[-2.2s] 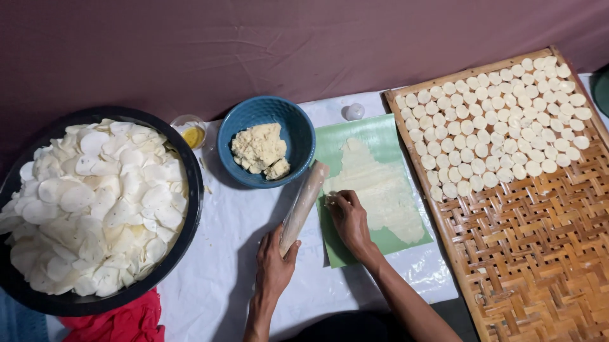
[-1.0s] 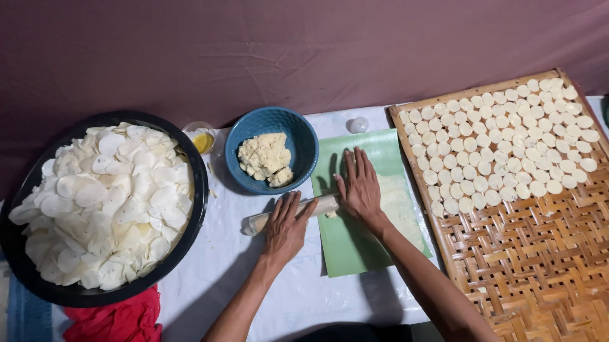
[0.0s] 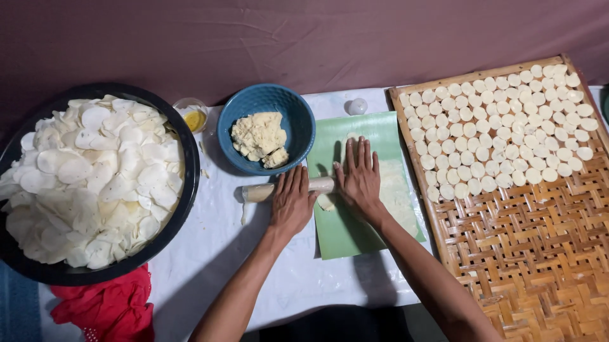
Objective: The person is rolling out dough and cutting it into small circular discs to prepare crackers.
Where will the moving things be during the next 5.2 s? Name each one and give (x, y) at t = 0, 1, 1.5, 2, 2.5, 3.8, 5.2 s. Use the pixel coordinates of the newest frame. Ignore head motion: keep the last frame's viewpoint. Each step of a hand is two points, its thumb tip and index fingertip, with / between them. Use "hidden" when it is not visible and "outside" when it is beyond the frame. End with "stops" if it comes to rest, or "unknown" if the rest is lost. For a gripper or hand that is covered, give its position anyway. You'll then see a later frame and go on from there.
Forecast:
plastic-wrapped wooden rolling pin: (304, 187) (302, 210) (302, 212) (300, 216) stops
left hand: (317, 193)/(305, 168) (316, 199)/(306, 178) (325, 205)/(305, 179) (310, 202)/(297, 195) (316, 210)/(299, 184) (311, 210)/(298, 186) (314, 202)/(298, 188)
right hand: (334, 163)/(350, 139) (335, 184)/(353, 157) (334, 184)/(350, 157) (277, 159)/(284, 144) (275, 166)/(284, 161) (265, 175)/(279, 160) (287, 173)/(295, 171)

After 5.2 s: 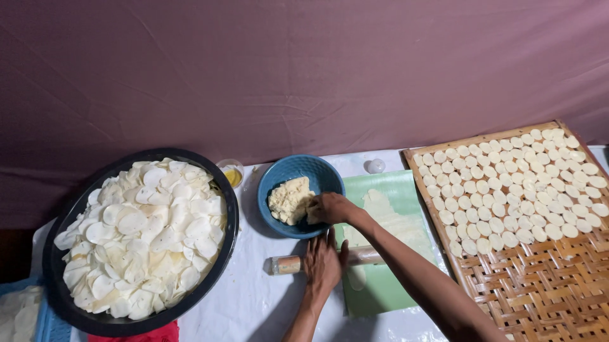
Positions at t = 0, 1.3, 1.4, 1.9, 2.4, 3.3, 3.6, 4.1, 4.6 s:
plastic-wrapped wooden rolling pin: (335, 258) (339, 249) (339, 249) (333, 250) (335, 237) (346, 236) (346, 237) (342, 242) (343, 242)
small piece of dough: hidden (328, 201) (332, 198) (389, 234) (386, 247) (374, 249) (374, 249) (386, 247) (386, 247)
left hand: (345, 242)/(330, 228) (322, 205)/(315, 204) (319, 206)/(313, 204) (345, 255)/(340, 238) (339, 251)/(324, 238) (345, 248)/(350, 229) (343, 249)/(351, 230) (349, 244)/(337, 226) (356, 246)/(341, 221)
right hand: (316, 215)/(323, 213) (328, 209)/(323, 198) (330, 205)/(328, 194) (391, 230)/(383, 225) (375, 252)/(384, 240) (365, 259)/(366, 246) (369, 256)/(372, 252) (365, 202)/(374, 184) (376, 205)/(379, 185)

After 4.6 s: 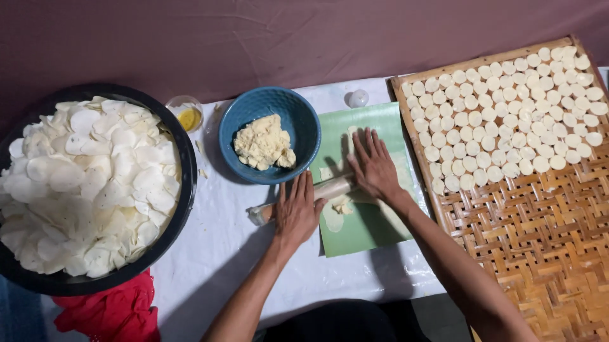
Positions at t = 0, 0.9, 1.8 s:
plastic-wrapped wooden rolling pin: (312, 197) (321, 218) (321, 221)
left hand: (325, 200)/(310, 174) (336, 231)/(321, 204) (340, 237)/(323, 209)
right hand: (348, 156)/(354, 132) (364, 190)/(372, 163) (361, 200)/(374, 172)

